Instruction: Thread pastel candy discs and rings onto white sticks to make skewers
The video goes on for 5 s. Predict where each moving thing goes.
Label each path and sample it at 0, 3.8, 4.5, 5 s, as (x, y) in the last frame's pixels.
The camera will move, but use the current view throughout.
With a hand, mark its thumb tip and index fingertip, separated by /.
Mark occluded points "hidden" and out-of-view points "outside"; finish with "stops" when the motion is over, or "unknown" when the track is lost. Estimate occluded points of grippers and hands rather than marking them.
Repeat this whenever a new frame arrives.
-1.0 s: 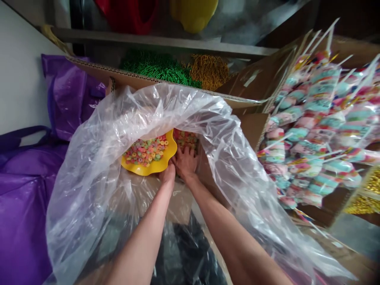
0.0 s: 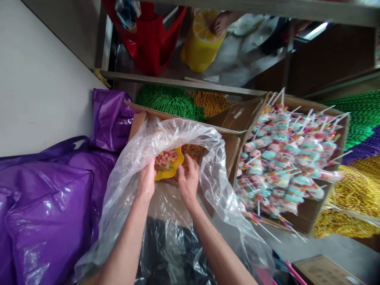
yellow scalloped plastic bowl: (166, 162) outside outside hidden

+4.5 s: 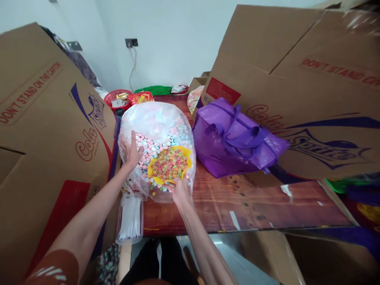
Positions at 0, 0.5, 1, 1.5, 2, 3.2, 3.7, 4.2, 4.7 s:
yellow scalloped plastic bowl: (170, 165) (172, 154) (173, 144) (180, 153) (174, 142) (187, 131) (225, 216) stops
clear plastic bag of pastel candy discs: (157, 149) (158, 148) (155, 141) (155, 141) (155, 142) (158, 140) stops
left hand: (143, 148)/(133, 132) (159, 148)/(159, 140) (164, 139)/(158, 129) (171, 160)/(169, 149) (158, 149)/(156, 143) (155, 148)/(158, 144) (176, 157)/(178, 149) (175, 158)/(176, 151) (154, 205)/(157, 206)

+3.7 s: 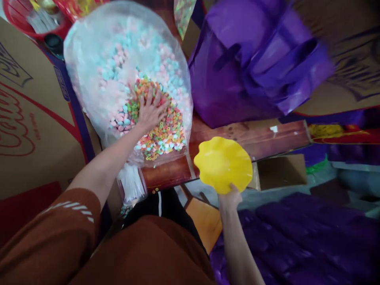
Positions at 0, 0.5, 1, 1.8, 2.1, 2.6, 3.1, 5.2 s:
yellow scalloped plastic bowl: (224, 165) (222, 165) (222, 165) (222, 165) (222, 165) (222, 165) (222, 165) outside
clear plastic bag of pastel candy discs: (131, 83) (131, 83) (131, 83) (131, 83) (138, 97) (139, 96) (141, 97) hidden
left hand: (168, 115)/(169, 103) (167, 117)/(167, 106) (153, 171)/(156, 171) (154, 162)/(156, 161) (156, 161)/(159, 162) (156, 152)/(159, 155) (158, 150)/(159, 156) outside
right hand: (232, 180)/(234, 178) (152, 194)/(153, 189) (156, 191)/(153, 190) (158, 176)/(156, 175) (167, 145)/(171, 135) (195, 125)/(190, 127) (201, 108)/(193, 112) outside

